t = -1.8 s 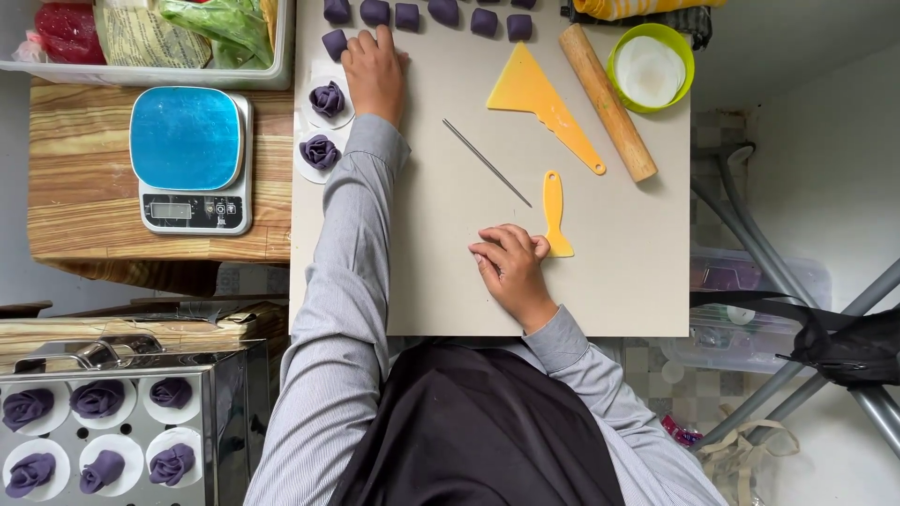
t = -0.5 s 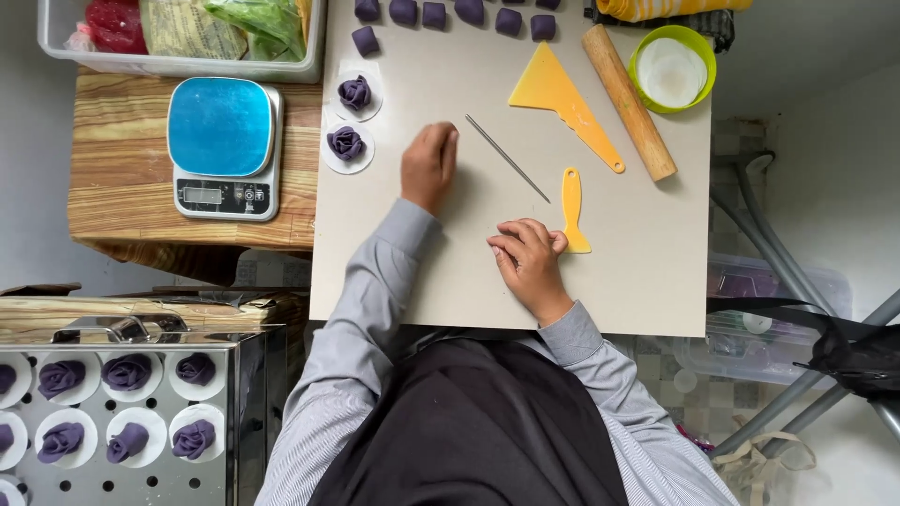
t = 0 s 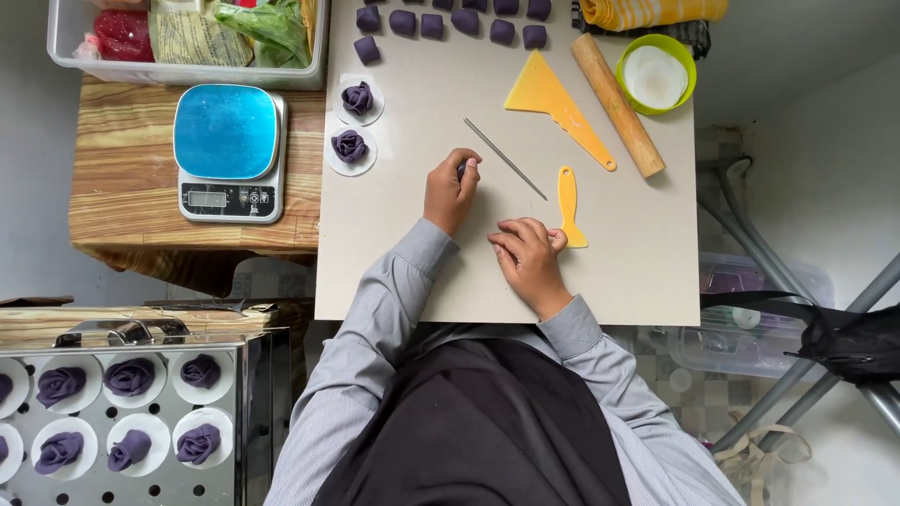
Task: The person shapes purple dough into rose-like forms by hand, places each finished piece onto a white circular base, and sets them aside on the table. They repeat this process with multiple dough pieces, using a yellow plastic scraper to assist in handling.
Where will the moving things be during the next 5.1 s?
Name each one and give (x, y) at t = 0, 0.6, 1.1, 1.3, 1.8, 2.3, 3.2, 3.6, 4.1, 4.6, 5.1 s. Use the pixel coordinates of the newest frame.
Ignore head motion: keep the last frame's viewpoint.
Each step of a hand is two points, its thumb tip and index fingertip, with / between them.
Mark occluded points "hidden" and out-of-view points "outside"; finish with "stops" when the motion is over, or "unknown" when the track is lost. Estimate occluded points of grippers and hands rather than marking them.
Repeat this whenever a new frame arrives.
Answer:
purple dough piece: (461, 170) (451, 163) (454, 173) (455, 177) (450, 165) (446, 174) hidden hidden (437, 167) (453, 164) (439, 157)
left hand: (471, 160)/(477, 160) (464, 153)/(460, 151) (478, 163)/(467, 196) (469, 160)/(471, 179) (461, 155)/(455, 148) (464, 155)/(460, 174) (436, 145)/(456, 181) (444, 142)/(450, 162) (427, 136)/(441, 162) (449, 149)/(455, 142) (452, 147)/(454, 144)

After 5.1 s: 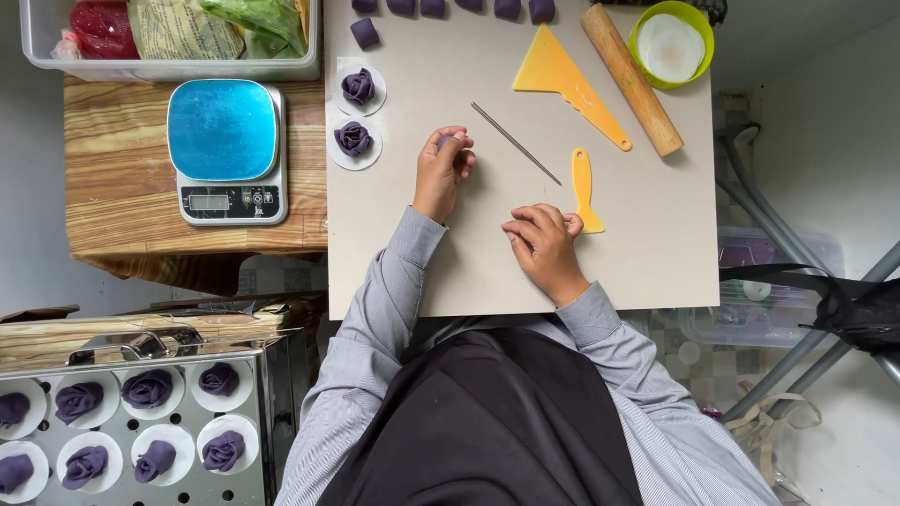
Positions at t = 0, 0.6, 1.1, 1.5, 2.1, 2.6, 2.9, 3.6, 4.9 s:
left hand: (461, 134)/(463, 130) (448, 132)/(460, 140) (434, 134)/(457, 134) (445, 133)/(458, 135) (449, 130)/(455, 108) (450, 130)/(447, 120) (439, 127)/(443, 123) (438, 130)/(439, 120) (428, 131)/(436, 116)

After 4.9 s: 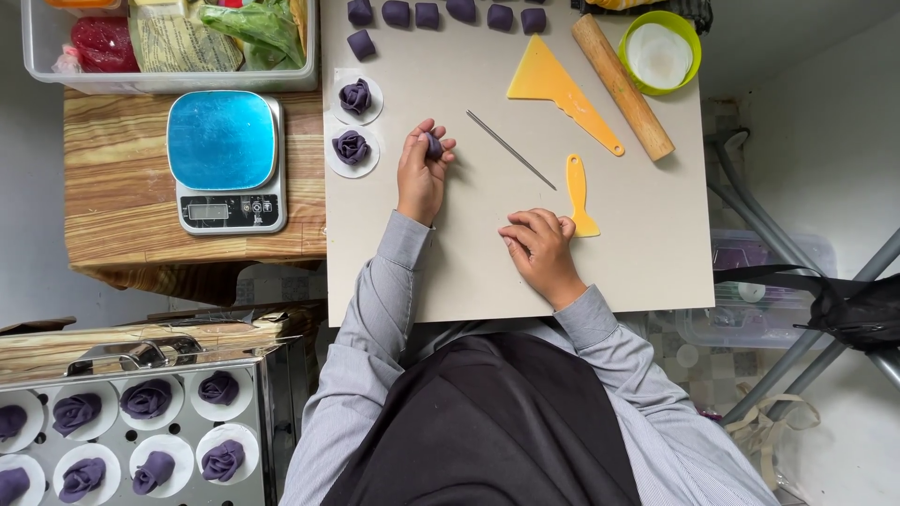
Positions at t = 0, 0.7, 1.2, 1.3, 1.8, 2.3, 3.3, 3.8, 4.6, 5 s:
left hand: (424, 139)/(432, 125) (424, 131)/(427, 128) (417, 145)/(421, 130) (415, 141)/(417, 128) (415, 136)/(430, 140) (419, 132)/(426, 118) (419, 133)/(426, 119) (442, 141)/(454, 121) (430, 133)/(442, 131) (419, 129)/(430, 133)
right hand: (507, 237)/(502, 235) (507, 237)/(502, 234) (507, 237)/(502, 234) (507, 238)/(502, 235) (505, 237)/(502, 235) (507, 237)/(502, 235) (507, 236)/(503, 234) (505, 235)/(502, 233) (494, 257)/(492, 249) (493, 256)/(494, 213)

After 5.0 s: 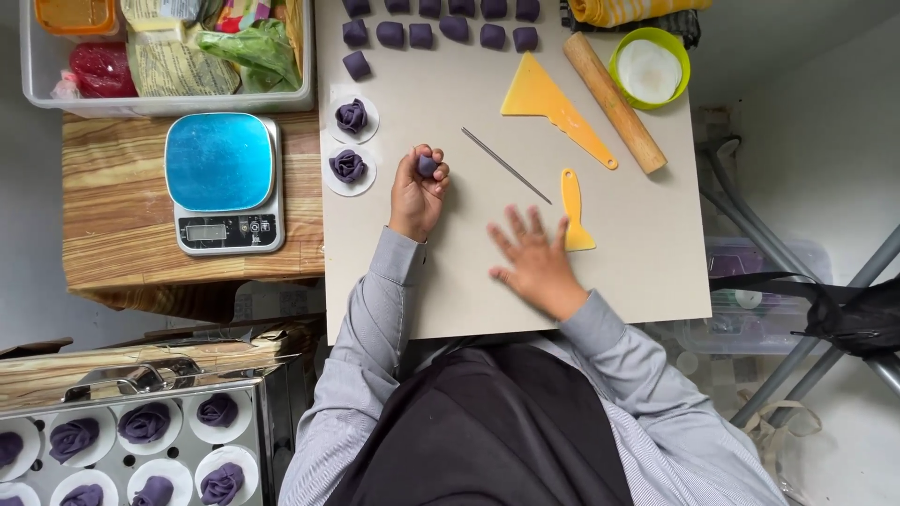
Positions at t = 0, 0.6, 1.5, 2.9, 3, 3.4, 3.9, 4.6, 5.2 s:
purple dough piece: (426, 166) (436, 172) (427, 167) (429, 164) (420, 172) (417, 180) (420, 175) (412, 181) (415, 181)
thin metal rod: (506, 166) (506, 143) stops
small yellow plastic scraper: (574, 209) (576, 188) stops
left hand: (415, 148)/(425, 152) (431, 149)/(442, 160) (420, 157)/(431, 146) (423, 147)/(428, 141) (410, 142)/(425, 154) (389, 145)/(425, 168) (417, 147)/(418, 158) (394, 152)/(415, 175) (388, 144)/(413, 182)
right hand: (490, 271)/(490, 229) (502, 220)/(516, 172) (506, 214)/(521, 174) stops

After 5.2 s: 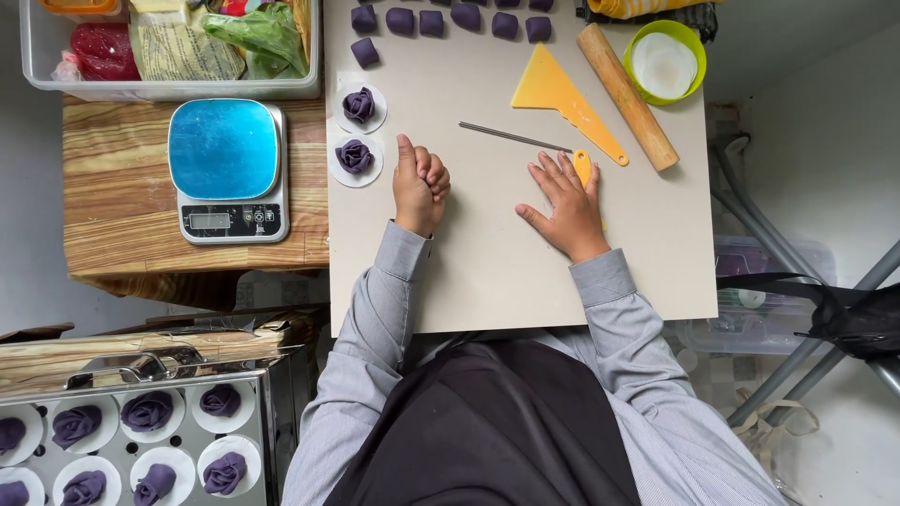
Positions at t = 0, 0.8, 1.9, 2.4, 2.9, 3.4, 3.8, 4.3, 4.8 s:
purple dough piece: (423, 173) (427, 172) (423, 170) (441, 150) (438, 151) (453, 159) (503, 187) (497, 185) (491, 181)
left hand: (397, 135)/(421, 174) (405, 134)/(432, 169) (398, 133)/(426, 158) (429, 136)/(444, 128) (442, 145)/(445, 129) (455, 144)/(470, 146) (506, 178)/(524, 172) (514, 185)/(510, 170) (503, 175)/(500, 181)
right hand: (516, 207)/(529, 170) (515, 208)/(529, 169) (515, 206)/(530, 169) (525, 204)/(532, 187) (570, 193)/(555, 216) (544, 183)/(552, 190) (497, 207)/(503, 193) (499, 188)/(495, 196) (499, 189)/(501, 193)

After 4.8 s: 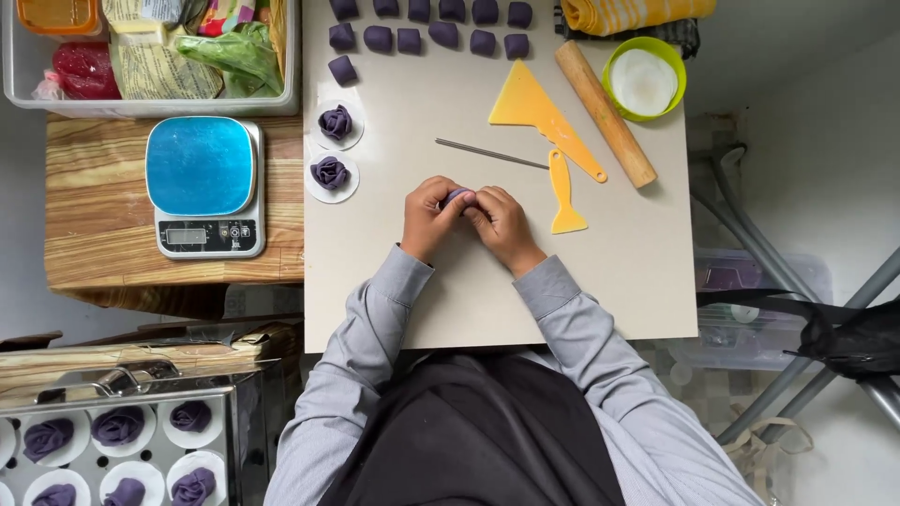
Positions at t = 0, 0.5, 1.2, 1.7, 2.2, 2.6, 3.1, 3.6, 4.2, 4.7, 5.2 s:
purple dough piece: (460, 198) (479, 200) (472, 198) (481, 206) (470, 211) (479, 205) (478, 206) (476, 206) (471, 205) (472, 202) (477, 200)
left hand: (472, 193)/(469, 198) (471, 204)/(471, 203) (469, 202)/(465, 197) (479, 210)/(476, 204) (468, 203)/(468, 202) (486, 215)/(475, 194) (479, 213)/(477, 210) (476, 208)/(473, 203) (472, 204)/(468, 208) (475, 209)/(470, 206) (479, 210)/(474, 204)
right hand: (466, 207)/(471, 211) (488, 213)/(484, 200) (491, 196)/(488, 208) (481, 202)/(480, 201) (476, 206)/(477, 186) (495, 188)/(490, 189) (479, 205)/(479, 202) (482, 197)/(478, 194) (476, 199)/(476, 200) (486, 201)/(478, 178) (491, 191)/(486, 190)

